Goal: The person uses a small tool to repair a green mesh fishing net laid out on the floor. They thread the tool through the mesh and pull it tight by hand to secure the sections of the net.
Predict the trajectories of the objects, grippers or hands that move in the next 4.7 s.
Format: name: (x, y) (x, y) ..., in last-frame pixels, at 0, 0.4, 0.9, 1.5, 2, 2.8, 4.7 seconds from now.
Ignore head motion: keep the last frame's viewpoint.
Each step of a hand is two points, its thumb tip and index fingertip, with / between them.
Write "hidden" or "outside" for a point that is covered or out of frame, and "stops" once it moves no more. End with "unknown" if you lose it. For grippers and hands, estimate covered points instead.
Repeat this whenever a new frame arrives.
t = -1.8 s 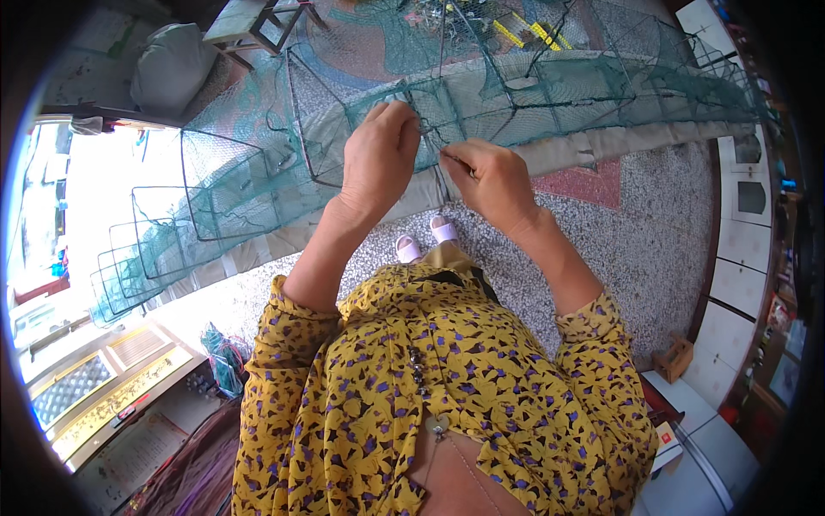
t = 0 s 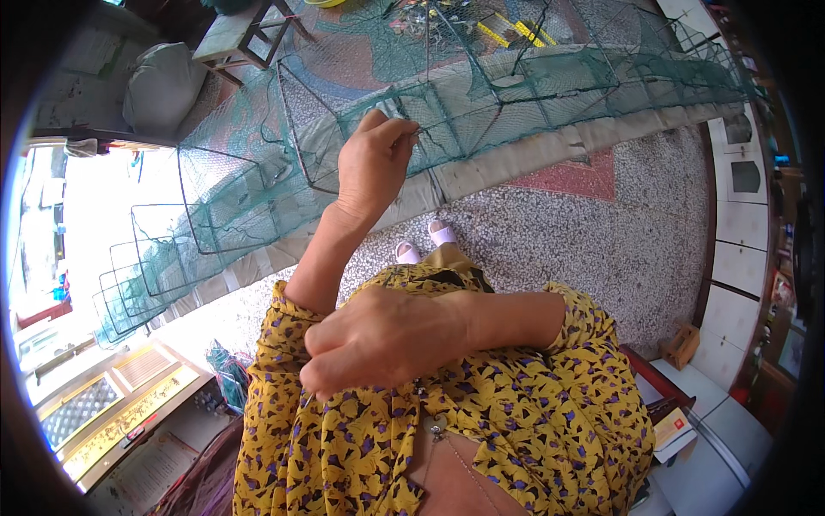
dark green netting needle: (307, 396) (274, 488) (731, 349) hidden (285, 179) (302, 221) (137, 64)
left hand: (412, 137)/(413, 130) (409, 133)/(409, 126) (417, 134)/(421, 130) (415, 146)/(424, 125) (309, 236)/(319, 229) (272, 255)/(280, 248) (304, 202)/(298, 191)
right hand: (335, 392)/(334, 383) (335, 466)/(319, 458) unknown

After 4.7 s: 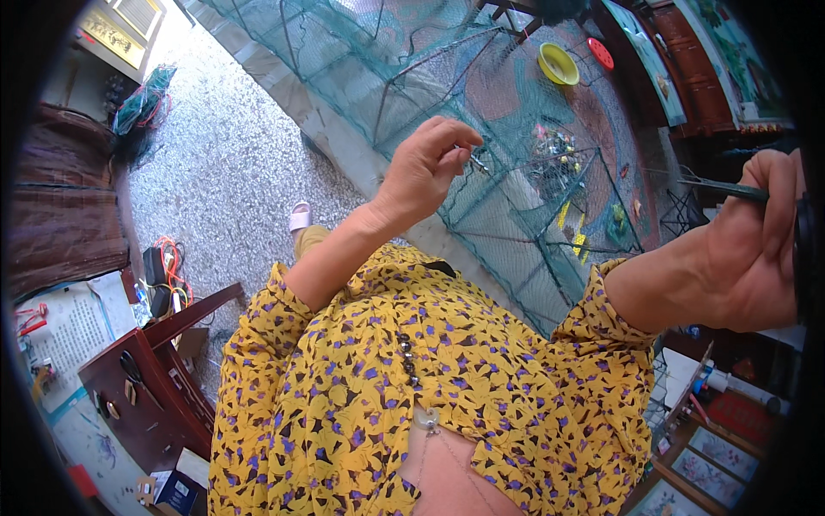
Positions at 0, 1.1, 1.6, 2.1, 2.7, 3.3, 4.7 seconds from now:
dark green netting needle: (748, 193) (457, 154) (370, 248) (613, 63) (637, 65) (471, 132) (420, 151)
left hand: (467, 154)/(480, 146) (418, 152)/(424, 159) (439, 160)/(438, 151) (448, 154)/(453, 146) (446, 156)/(453, 148) (388, 133)/(398, 139) (446, 179)/(456, 158)

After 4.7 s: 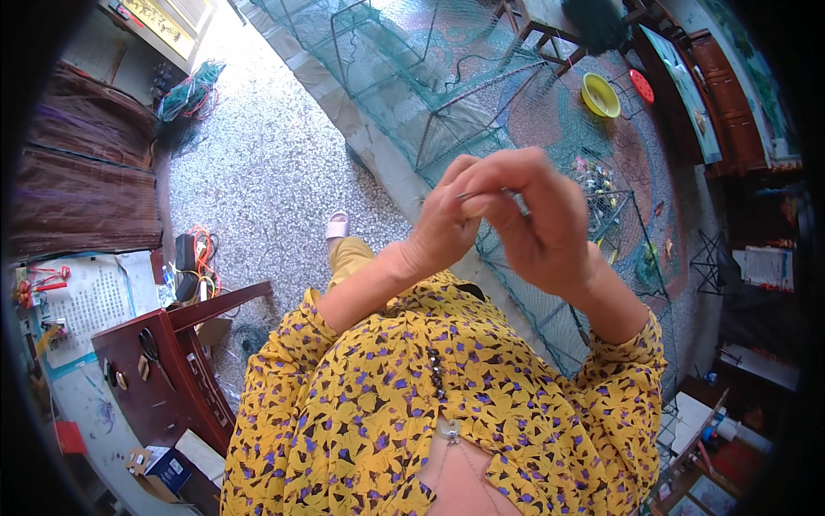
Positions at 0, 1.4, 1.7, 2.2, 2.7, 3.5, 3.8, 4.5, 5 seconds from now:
dark green netting needle: (474, 195) (500, 184) (496, 183) (467, 195) (397, 252) (510, 183) (547, 160) (495, 197) (538, 186)
left hand: (487, 211)/(498, 193) (458, 177)/(464, 185) (454, 177)/(461, 184) (447, 178)/(452, 185) (477, 198)/(480, 189) (422, 153)/(431, 168) (430, 148)/(442, 160) (470, 202)/(472, 200) (441, 177)/(445, 184)
right hand: (467, 212)/(474, 195) (530, 174)/(530, 176) (514, 178)/(507, 177) (483, 195)/(481, 189) (426, 237)/(420, 229) (560, 153)/(561, 142) (553, 167)/(555, 156) (491, 204)/(501, 177) (542, 189)/(542, 182)

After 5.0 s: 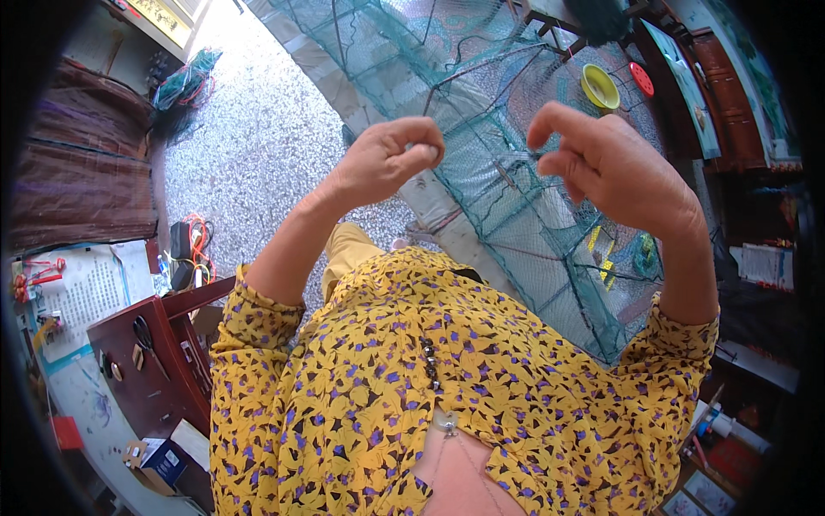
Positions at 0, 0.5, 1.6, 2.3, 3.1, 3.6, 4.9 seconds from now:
dark green netting needle: (540, 157) (563, 144) (556, 156) (498, 146) (439, 140) (593, 3) (555, 227)
left hand: (435, 150)/(439, 158) (420, 125)/(425, 135) (438, 133)/(442, 145) (431, 104)/(441, 117) (415, 134)/(424, 136) (480, 146)/(483, 137) (534, 191)/(534, 185)
right hand: (544, 160)/(544, 153) (567, 140)/(556, 141) (566, 174)/(544, 155) (558, 96)/(535, 90) (449, 136)/(453, 128) unknown

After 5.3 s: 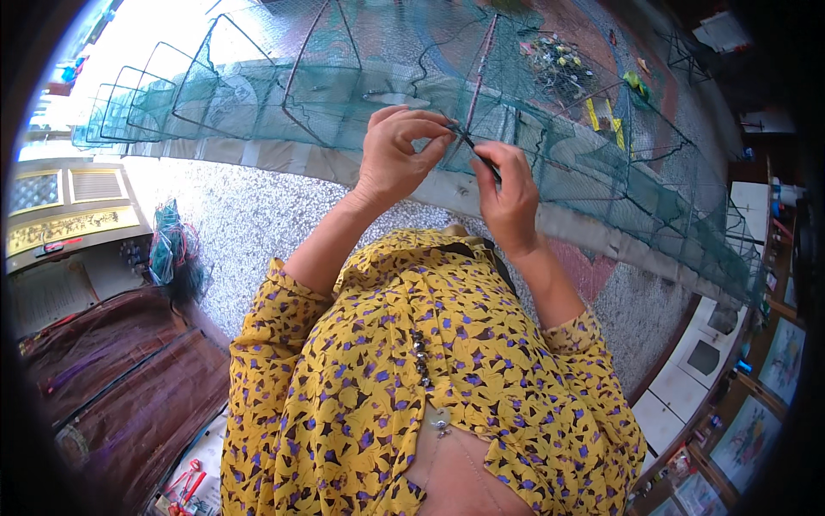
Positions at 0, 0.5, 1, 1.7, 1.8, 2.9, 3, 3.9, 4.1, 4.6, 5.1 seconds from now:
dark green netting needle: (480, 154) (460, 129) hidden hidden hidden (421, 246) (433, 242) (530, 211) (558, 157) (534, 57) (444, 131)
left hand: (447, 140)/(445, 135) (450, 145)/(451, 140) (466, 141)/(468, 125) (540, 160)/(547, 131) (531, 152)/(534, 130) (421, 264)/(419, 251) (410, 262)/(419, 248) (453, 210)/(458, 215) (462, 196)/(461, 203) (401, 161)/(410, 181) (380, 139)/(393, 146)
right hand: (477, 160)/(484, 149) (479, 141)/(485, 137) (496, 33)/(496, 33) (649, 86)/(638, 57) (625, 85)/(623, 57) (450, 242)/(430, 222) (449, 249)/(429, 229) (539, 222)/(542, 202) (573, 157)/(567, 151) (593, 76)/(576, 69) (468, 130)/(465, 122)

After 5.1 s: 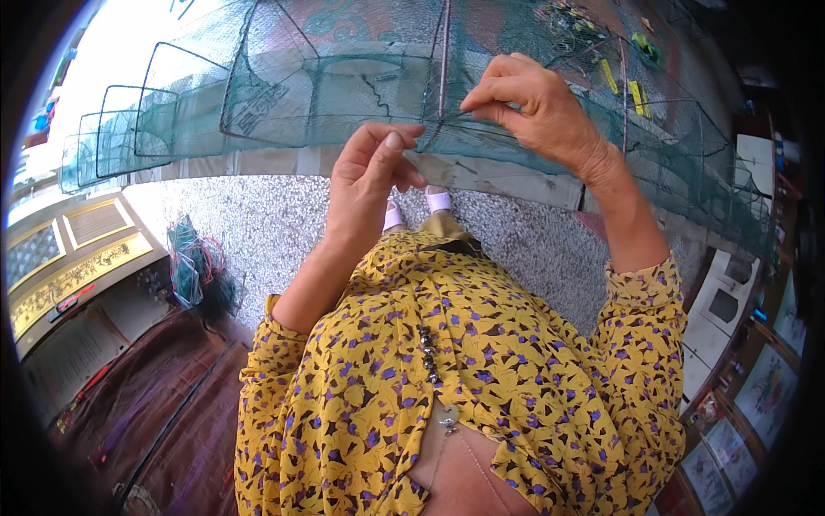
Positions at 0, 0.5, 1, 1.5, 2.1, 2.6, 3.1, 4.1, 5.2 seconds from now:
dark green netting needle: (454, 117) (420, 147) (695, 37) (512, 102) (464, 129) (437, 96) hidden hidden hidden
left hand: (393, 136)/(406, 140) (378, 137)/(394, 144) (442, 128)/(453, 94) (402, 81)/(420, 91) (434, 82)/(431, 89) (424, 83)/(421, 82) (424, 97)/(425, 81) (398, 171)/(405, 97) (356, 147)/(363, 155)
right hand: (478, 114)/(474, 106) (438, 142)/(432, 128) (727, 89)/(652, 15) (552, 100)/(554, 83) (464, 133)/(481, 131) (442, 108)/(453, 102) (401, 59)/(413, 54) (477, 154)/(471, 145) (533, 220)/(548, 189)

